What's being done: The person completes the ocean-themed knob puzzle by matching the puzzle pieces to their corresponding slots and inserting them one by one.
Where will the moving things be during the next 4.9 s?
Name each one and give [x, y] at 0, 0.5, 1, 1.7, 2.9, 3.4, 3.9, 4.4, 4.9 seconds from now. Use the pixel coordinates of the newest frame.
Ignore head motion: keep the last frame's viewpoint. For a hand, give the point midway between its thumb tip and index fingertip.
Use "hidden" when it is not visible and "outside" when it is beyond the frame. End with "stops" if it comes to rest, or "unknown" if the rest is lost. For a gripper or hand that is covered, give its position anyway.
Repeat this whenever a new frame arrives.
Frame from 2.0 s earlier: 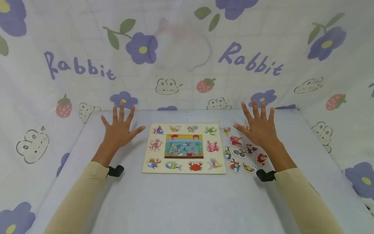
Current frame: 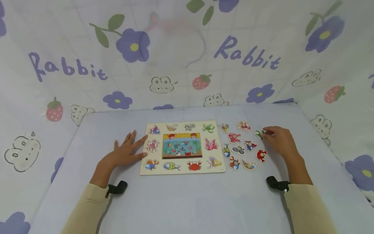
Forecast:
green turtle puzzle piece: [260, 135] [260, 135] [260, 135] [260, 137] [259, 138] [254, 135] [239, 134] [223, 130] [212, 130]
right hand: [259, 132] [258, 133] [259, 135] [259, 136] [257, 136] [253, 132] [239, 132] [225, 129] [213, 127]

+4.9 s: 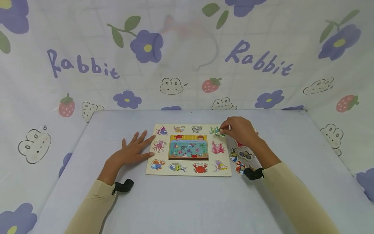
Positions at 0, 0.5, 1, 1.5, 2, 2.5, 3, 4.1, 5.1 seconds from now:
right hand: [220, 130] [215, 128] [215, 129] [215, 130] [215, 130] [223, 127] [233, 138] [238, 164] [239, 166]

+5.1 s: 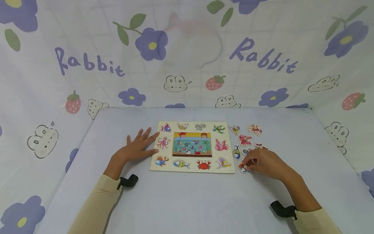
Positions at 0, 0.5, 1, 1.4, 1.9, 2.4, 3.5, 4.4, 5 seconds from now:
orange and blue hermit crab puzzle piece: [244, 167] [241, 165] [224, 160] [208, 156] [190, 156] [172, 160] [160, 161] stops
right hand: [242, 163] [241, 162] [226, 157] [210, 154] [193, 154] [176, 157] [164, 157] [164, 159] [168, 154]

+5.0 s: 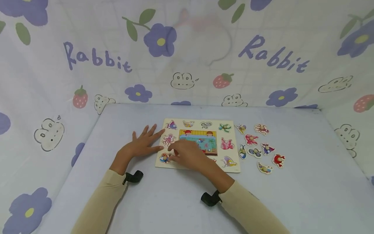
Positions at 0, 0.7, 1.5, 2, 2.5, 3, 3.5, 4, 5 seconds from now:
blue and yellow fish puzzle piece: [243, 152] [243, 152] [243, 152] [243, 153] [243, 154] [240, 152] [230, 148] [220, 150] [195, 158]
right hand: [174, 152] [212, 148] [241, 145] [241, 150] [241, 149] [240, 147] [233, 147] [224, 149] [201, 157]

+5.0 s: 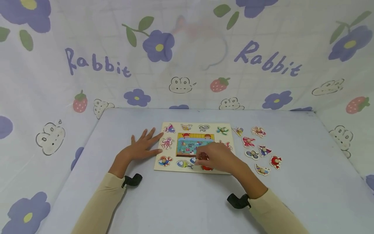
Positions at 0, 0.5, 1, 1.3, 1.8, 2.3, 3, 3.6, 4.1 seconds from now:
blue and yellow fish puzzle piece: [193, 160] [182, 163] [181, 163] [181, 164] [182, 164] stops
right hand: [199, 159] [188, 160] [186, 161] [186, 161] [186, 160] [207, 155] [248, 161] [264, 166] [263, 166]

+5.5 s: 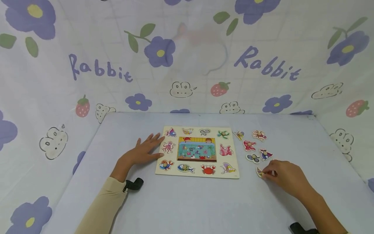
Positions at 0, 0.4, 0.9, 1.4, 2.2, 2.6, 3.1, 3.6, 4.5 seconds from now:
curved yellow sea creature puzzle piece: [261, 174] [256, 165] [233, 150] [207, 138] [188, 130] stops
right hand: [258, 170] [254, 163] [234, 149] [210, 139] [192, 130] [189, 130] stops

